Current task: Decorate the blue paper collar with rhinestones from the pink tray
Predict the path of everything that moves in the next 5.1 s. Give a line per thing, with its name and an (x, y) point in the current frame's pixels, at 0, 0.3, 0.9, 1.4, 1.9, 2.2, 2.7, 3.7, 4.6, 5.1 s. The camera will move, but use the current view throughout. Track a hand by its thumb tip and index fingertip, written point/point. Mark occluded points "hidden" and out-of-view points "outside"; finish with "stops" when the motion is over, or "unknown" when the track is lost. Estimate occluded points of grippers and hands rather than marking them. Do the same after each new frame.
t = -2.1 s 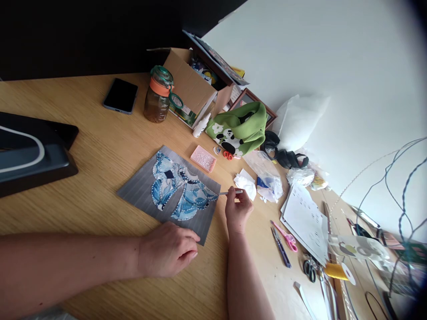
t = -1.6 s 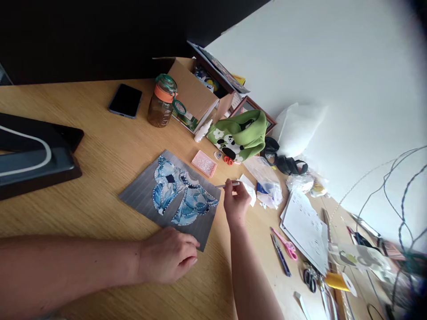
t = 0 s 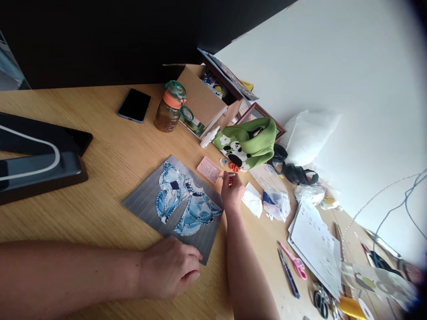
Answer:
white rhinestone picker pen: (227, 176) (239, 187) (240, 212) (237, 211) (236, 211) (239, 212) (238, 212) (245, 209) (248, 211) (249, 213)
right hand: (227, 172)/(224, 178) (242, 183)/(237, 189) (244, 206)/(238, 213) (241, 206)/(235, 214) (240, 206)/(235, 213) (242, 206)/(236, 214) (242, 207)/(237, 215) (250, 206)/(243, 212) (253, 206)/(246, 213) (256, 207)/(244, 213)

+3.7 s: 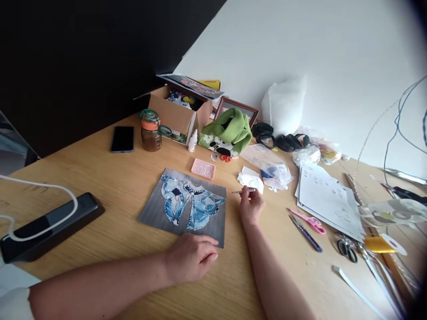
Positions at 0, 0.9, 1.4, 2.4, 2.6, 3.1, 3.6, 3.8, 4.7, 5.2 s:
white rhinestone picker pen: (243, 191) (245, 191) (244, 192) (238, 199) (239, 198) (239, 198) (238, 198) stops
left hand: (213, 255)/(217, 260) (214, 253)/(219, 260) (214, 252)/(218, 260) (214, 250)/(221, 254) stops
right hand: (245, 186)/(242, 194) (247, 186)/(245, 194) (247, 185)/(241, 194) (240, 192)/(237, 203) (240, 191)/(237, 203) (239, 192)/(237, 202) (239, 192)/(236, 201) (239, 192)/(236, 201) (237, 195)/(235, 202) (235, 196)/(233, 202)

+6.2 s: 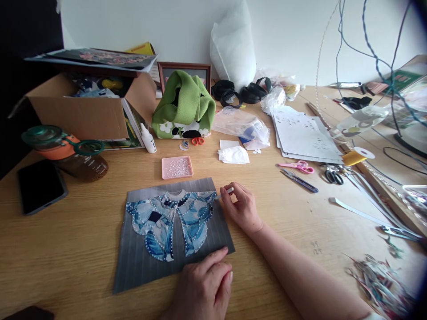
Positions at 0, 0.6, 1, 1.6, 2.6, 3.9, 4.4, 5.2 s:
white rhinestone picker pen: (225, 193) (227, 193) (227, 192) (226, 192) (226, 191) (236, 182) stops
left hand: (225, 270)/(234, 270) (224, 271)/(234, 270) (225, 271)/(234, 270) (225, 270)/(234, 269) (224, 271)/(234, 271) (226, 275)/(234, 276) (234, 283)/(236, 280) (244, 298)/(239, 286)
right hand: (223, 190)/(224, 198) (225, 189)/(225, 197) (226, 187)/(226, 195) (225, 188)/(225, 194) (226, 186)/(226, 193) (236, 181)/(231, 180) (234, 181)/(231, 177) (229, 183)/(230, 180)

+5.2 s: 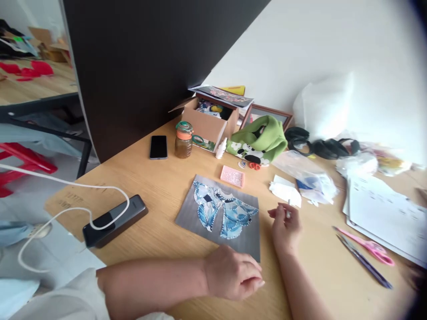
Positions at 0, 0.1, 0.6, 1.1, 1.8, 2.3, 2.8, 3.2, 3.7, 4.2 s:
white rhinestone picker pen: (288, 209) (289, 210) (288, 220) (285, 246) (279, 241) (289, 246) (290, 253) (281, 254) (289, 254) (276, 178)
left hand: (264, 286)/(260, 282) (264, 287)/(260, 284) (260, 294)/(257, 294) (217, 277)/(224, 271) (182, 250)/(183, 227) (185, 251)/(186, 231) (185, 252)/(189, 229) (186, 254)/(190, 230) stops
right hand: (280, 206)/(278, 206) (279, 207)/(278, 207) (275, 220)/(274, 217) (268, 248)/(269, 243) (261, 244)/(264, 240) (269, 244)/(274, 243) (270, 253)/(275, 247) (266, 257)/(266, 252) (274, 253)/(275, 246) (280, 174)/(271, 175)

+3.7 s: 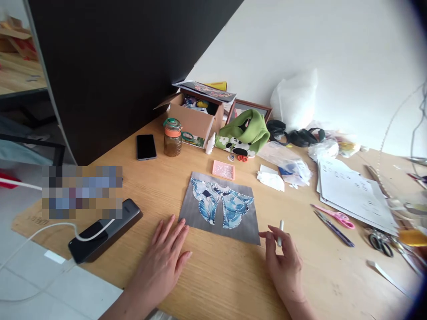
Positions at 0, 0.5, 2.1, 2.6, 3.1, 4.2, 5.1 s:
white rhinestone picker pen: (280, 234) (265, 167) (239, 163) (238, 164) (241, 163) (222, 174) (222, 174)
right hand: (268, 235)/(268, 229) (268, 162)/(259, 164) (238, 159)/(235, 167) (237, 159)/(235, 167) (241, 157)/(237, 164) (221, 168)/(220, 177) (221, 169)/(220, 177)

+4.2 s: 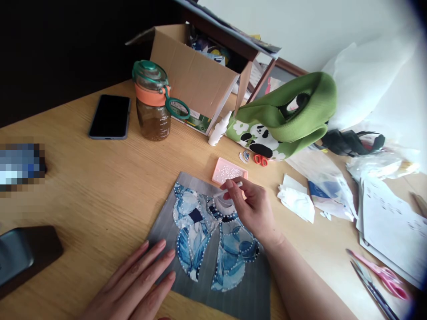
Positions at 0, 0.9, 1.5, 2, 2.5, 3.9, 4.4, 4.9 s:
white rhinestone picker pen: (228, 190) (226, 191) (226, 191) (226, 191) (228, 189) (239, 176) (238, 177) (234, 185)
right hand: (227, 182)/(223, 193) (227, 183)/(222, 194) (225, 183)/(221, 194) (225, 183)/(221, 194) (228, 183)/(222, 192) (241, 171)/(235, 177) (238, 172)/(232, 178) (236, 178)/(228, 185)

